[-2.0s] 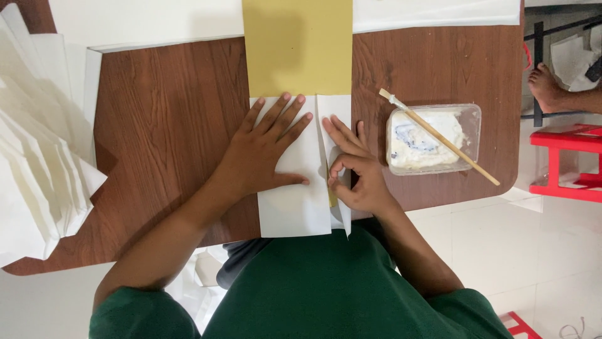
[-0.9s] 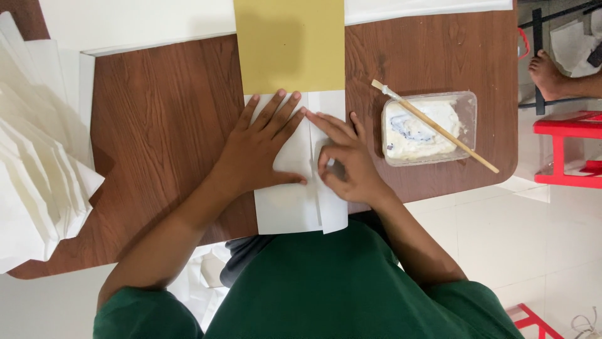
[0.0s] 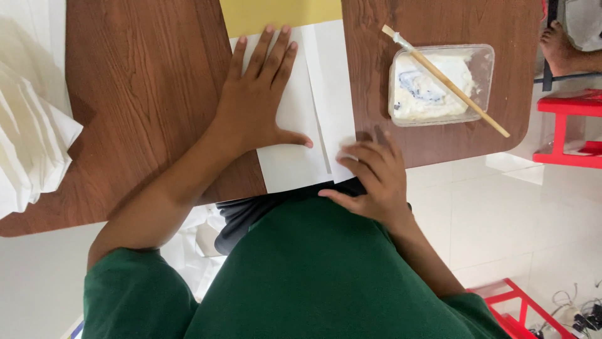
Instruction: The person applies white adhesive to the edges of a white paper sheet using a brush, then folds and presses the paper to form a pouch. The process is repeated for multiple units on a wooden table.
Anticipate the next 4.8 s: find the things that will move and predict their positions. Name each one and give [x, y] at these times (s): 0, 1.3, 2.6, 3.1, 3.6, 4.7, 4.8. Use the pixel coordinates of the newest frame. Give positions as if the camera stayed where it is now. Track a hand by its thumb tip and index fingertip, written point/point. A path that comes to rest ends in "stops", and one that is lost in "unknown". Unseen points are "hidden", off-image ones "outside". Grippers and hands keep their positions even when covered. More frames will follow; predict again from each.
white paper sheet pouch: [299, 105] [292, 111] [298, 102] [293, 108] [294, 110] [299, 132] [298, 131]
left hand: [315, 148]/[294, 43] [303, 100]/[290, 44] [314, 197]/[318, 146] [292, 182]/[302, 160] [271, 165]/[288, 149] [305, 158]/[300, 154] [305, 151]/[295, 152]
right hand: [316, 192]/[340, 160] [331, 151]/[323, 138] [371, 144]/[365, 135] [381, 141]/[372, 140] [374, 145]/[367, 147] [335, 146]/[340, 153] [333, 144]/[337, 149]

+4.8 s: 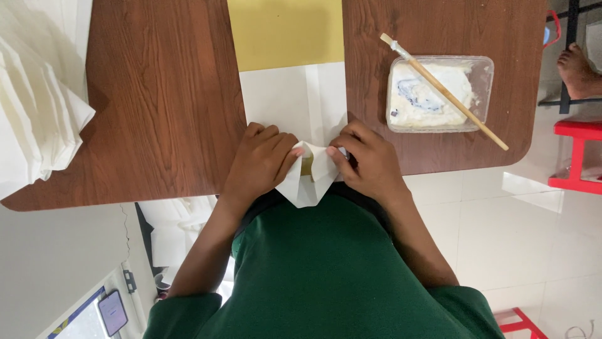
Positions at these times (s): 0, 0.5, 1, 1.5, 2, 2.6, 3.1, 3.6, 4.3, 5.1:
left hand: [302, 149]/[294, 150] [301, 130]/[298, 128] [297, 124]/[294, 128] [288, 119]/[289, 116] [289, 142]/[297, 118] [291, 139]/[294, 111] [284, 141]/[278, 140] [275, 142]/[275, 143] [283, 140]/[276, 146] [280, 146]/[275, 146]
right hand: [329, 144]/[333, 150] [317, 133]/[320, 136] [317, 128]/[327, 138] [312, 121]/[319, 128] [306, 118]/[319, 113] [311, 212]/[295, 196] [317, 135]/[318, 131] [324, 135]/[322, 133] [306, 135]/[326, 144] [301, 164]/[318, 140]

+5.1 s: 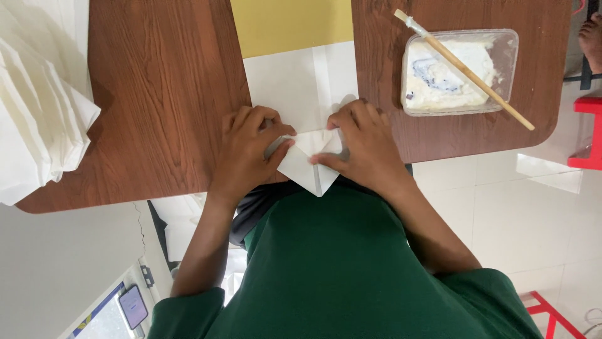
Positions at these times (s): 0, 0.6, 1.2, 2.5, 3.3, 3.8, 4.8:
white paper sheet pouch: [306, 113] [305, 113] [306, 113] [316, 89] stops
wooden-handled glue brush: [465, 70] [465, 70] [465, 70] [581, 96] [505, 188] [509, 193] [514, 206]
clear plastic glue container: [459, 73] [459, 73] [459, 73] [476, 70] [448, 92] [446, 90] [440, 95]
left hand: [291, 137]/[287, 137] [291, 148]/[304, 120] [284, 132]/[309, 101] [437, 121]/[462, 40] [427, 136]/[424, 75] [426, 136]/[424, 70] [418, 139]/[421, 75]
right hand: [314, 154]/[331, 129] [322, 136]/[317, 114] [317, 138]/[309, 102] [542, 130]/[584, 98] [480, 146]/[478, 141] [476, 146]/[471, 147] [471, 154]/[465, 156]

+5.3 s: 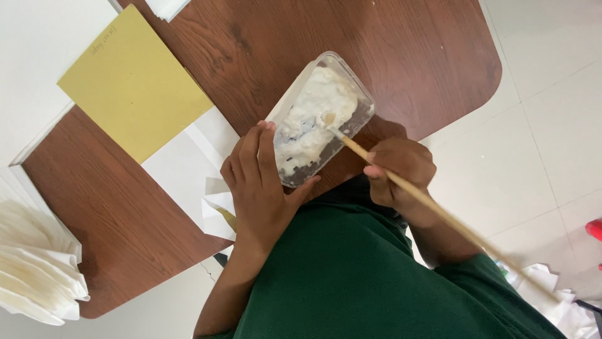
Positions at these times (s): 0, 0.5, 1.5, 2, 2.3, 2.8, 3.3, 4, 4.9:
white paper sheet pouch: [198, 171] [198, 171] [206, 190] [205, 193] [207, 192] [206, 192] [205, 193] [205, 193] [201, 197]
wooden-handled glue brush: [435, 208] [461, 113] [326, 212] [273, 259] [274, 222] [285, 249] [299, 235] [283, 245] [281, 206]
clear plastic glue container: [318, 120] [307, 98] [307, 89] stops
left hand: [319, 169]/[270, 129] [332, 163]/[249, 102] [209, 184]/[198, 180] [209, 183]/[196, 183] [210, 182]/[197, 183] [209, 183]/[197, 183] [207, 182]/[196, 183] [205, 181]/[196, 183] [200, 187]/[190, 192]
right hand: [367, 167]/[368, 161] [440, 105]/[422, 120] [266, 210]/[272, 205] [230, 243]/[236, 230] [230, 210]/[235, 203] [239, 234]/[244, 223] [260, 224]/[259, 218] [247, 228]/[249, 214] [243, 199]/[245, 191]

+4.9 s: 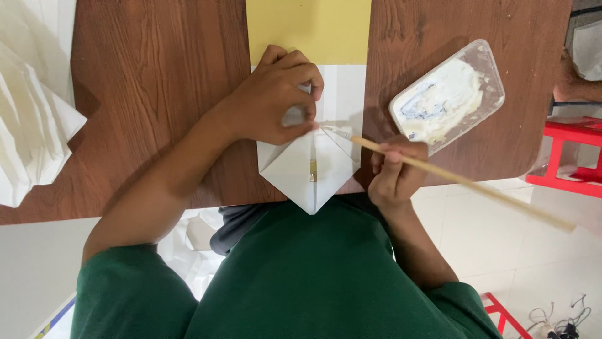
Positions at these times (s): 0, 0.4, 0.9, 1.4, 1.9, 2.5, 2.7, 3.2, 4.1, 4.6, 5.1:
white paper sheet pouch: [311, 135] [311, 136] [311, 137] [311, 136] [311, 132] [319, 133] [319, 132] [321, 131] [322, 130] stops
wooden-handled glue brush: [444, 174] [467, 135] [417, 54] [377, 56] [444, 66] [482, 178] [485, 182] [468, 175] [467, 194] [475, 202] [469, 193]
left hand: [317, 125]/[302, 124] [324, 169]/[301, 126] [329, 170]/[309, 125] [324, 146]/[312, 126] [318, 140]/[312, 125] [335, 147]/[325, 134] [335, 144]/[326, 138] [330, 141]/[328, 137] [330, 140]/[327, 137] [340, 130]/[317, 138] [330, 133]/[327, 134]
right hand: [395, 154]/[386, 149] [417, 127]/[400, 128] [366, 83]/[360, 100] [356, 64]/[351, 90] [413, 73]/[395, 91] [429, 161]/[409, 158] [422, 163]/[401, 160] [405, 156]/[387, 154] [425, 170]/[405, 160] [426, 172]/[404, 165] [420, 167]/[401, 164]

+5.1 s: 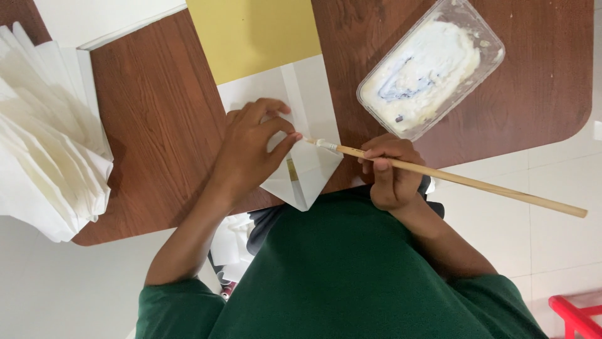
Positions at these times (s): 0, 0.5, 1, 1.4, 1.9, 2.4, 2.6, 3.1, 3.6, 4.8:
white paper sheet pouch: [288, 132] [285, 131] [278, 127] [275, 129] [265, 133] [272, 133] stops
wooden-handled glue brush: [445, 176] [415, 185] [411, 175] [362, 188] [410, 170] [373, 145] [396, 193] [366, 192] [404, 193] [339, 217]
left hand: [294, 136]/[292, 138] [283, 127]/[284, 106] [274, 116]/[270, 117] [277, 115]/[268, 115] [265, 122]/[261, 125] [277, 121]/[262, 125] [274, 118]/[264, 124] [274, 118]/[262, 126] [274, 118]/[255, 124] [271, 114]/[261, 124]
right hand: [381, 156]/[367, 155] [355, 160]/[346, 160] [358, 154]/[341, 153] [315, 160]/[312, 153] [370, 159]/[360, 152] [316, 134]/[313, 130] [340, 166]/[337, 156] [329, 162]/[315, 161] [346, 176]/[342, 168] [296, 184]/[304, 172]

